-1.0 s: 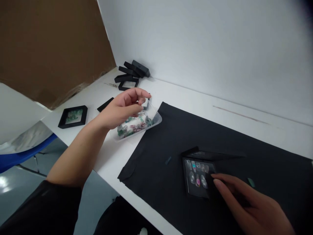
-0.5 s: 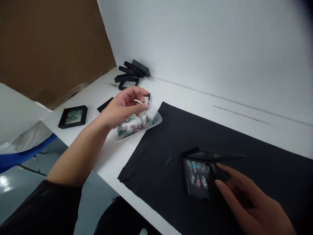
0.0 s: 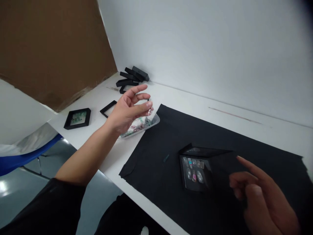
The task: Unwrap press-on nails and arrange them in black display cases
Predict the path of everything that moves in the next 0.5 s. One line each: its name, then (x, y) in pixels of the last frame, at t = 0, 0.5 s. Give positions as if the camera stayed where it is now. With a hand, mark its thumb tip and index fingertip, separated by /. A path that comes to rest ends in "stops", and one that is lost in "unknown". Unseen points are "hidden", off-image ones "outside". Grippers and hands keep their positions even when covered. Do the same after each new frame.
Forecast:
pink patterned press-on nail: (150, 112) outside
left hand: (153, 105)/(146, 89) outside/(269, 188)

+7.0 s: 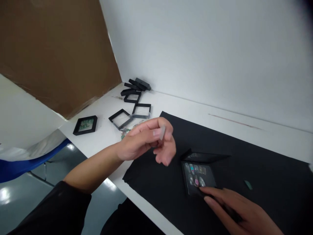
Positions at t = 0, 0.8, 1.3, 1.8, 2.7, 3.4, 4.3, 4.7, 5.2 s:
pale grey press-on nail: (163, 133) (228, 211) (232, 223) (240, 233) (232, 222) (231, 224) hidden hidden outside
left hand: (163, 129)/(164, 143) (235, 210)/(237, 215) (239, 222)/(234, 232) (238, 227)/outside (235, 223)/(231, 206) (236, 226)/(241, 222) (232, 230)/outside outside outside/(234, 232)
right hand: (208, 201)/(201, 189) (225, 225)/(221, 205) (226, 220)/(238, 219) (234, 232)/(241, 225) (226, 219)/(233, 221) (228, 221)/(235, 227) (226, 228)/outside outside outside

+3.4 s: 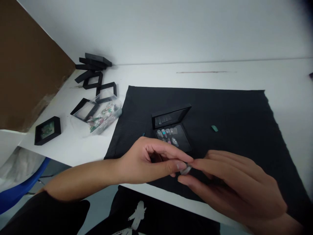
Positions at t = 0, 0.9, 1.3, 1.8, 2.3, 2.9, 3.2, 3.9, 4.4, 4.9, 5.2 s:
pale grey press-on nail: (186, 170) hidden hidden (191, 187) (186, 179) (178, 183) (172, 189) (173, 181) (173, 181) (176, 195) (177, 203)
glossy translucent press-on nail: hidden hidden hidden hidden (196, 168) (186, 138) (185, 138) (182, 138) (182, 142) (179, 142) (177, 142)
left hand: (189, 170)/(196, 164) (184, 175)/(194, 177) (181, 190)/(188, 180) (183, 183)/(187, 176) (183, 176)/(185, 168) (173, 177)/(174, 176) (171, 185)/(167, 182) (171, 175)/(166, 179) (172, 176)/(168, 178) unknown
right hand: (181, 169)/(188, 172) (181, 175)/(195, 177) (183, 188)/(191, 184) (186, 186)/(188, 183) (192, 163)/(194, 167) (182, 142)/(191, 145) (188, 141)/(195, 142) (188, 142)/(180, 133) (182, 148)/(184, 140) (184, 144)/(182, 142) (179, 144)/(183, 145)

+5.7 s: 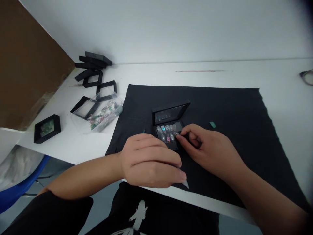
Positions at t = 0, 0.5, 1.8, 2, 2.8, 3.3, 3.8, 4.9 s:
pale grey press-on nail: (185, 183) (184, 180) (187, 173) (188, 172) (189, 173) (188, 176) (188, 179) (185, 166)
glossy translucent press-on nail: (176, 135) (176, 137) hidden hidden hidden hidden hidden (264, 129)
left hand: (179, 182)/(181, 175) (179, 172)/(179, 174) (181, 175)/(181, 177) (182, 174)/(183, 174) (185, 177)/(184, 176) (186, 176)/(186, 183) (182, 182)/(187, 186) (183, 169)/(186, 169)
right hand: (179, 137)/(182, 137) (181, 138)/(180, 140) (179, 140)/(171, 134) (178, 140)/(170, 134) (180, 142)/(172, 133) (182, 140)/(174, 137) (178, 140)/(174, 136) (261, 120)/(280, 157)

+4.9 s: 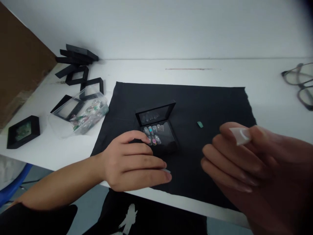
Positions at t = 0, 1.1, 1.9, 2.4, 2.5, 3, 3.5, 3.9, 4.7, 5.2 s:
pale grey press-on nail: (167, 172) (154, 169) (112, 114) (92, 88) hidden hidden hidden hidden hidden hidden
glossy translucent press-on nail: (241, 136) hidden (140, 178) (151, 176) (172, 161) (177, 141) (160, 160) (159, 161) (171, 139) (167, 138)
left hand: (165, 176)/(167, 175) (148, 179)/(151, 173) (132, 167)/(137, 164) (85, 91)/(94, 85) (86, 92)/(92, 89) (90, 102)/(96, 96) (92, 102)/(99, 97) (93, 100)/(101, 97) (90, 98)/(96, 95) (94, 99)/(100, 95)
right hand: (238, 125)/(257, 164) (221, 143)/(217, 191) (138, 183)/(180, 223) (159, 182)/(186, 226) (176, 156)/(192, 187) (180, 139)/(187, 140) (166, 136)/(171, 140) (161, 166)/(159, 162) (172, 144)/(172, 144) (170, 137)/(168, 140)

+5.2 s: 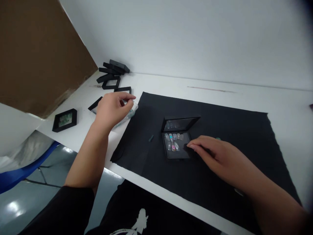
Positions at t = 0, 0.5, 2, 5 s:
left hand: (130, 102)/(133, 100) (133, 105)/(137, 103) (102, 92)/(106, 84) (132, 112)/(135, 108)
right hand: (192, 146)/(187, 149) (186, 149)/(186, 144) (188, 157)/(187, 148) (190, 153)/(189, 146)

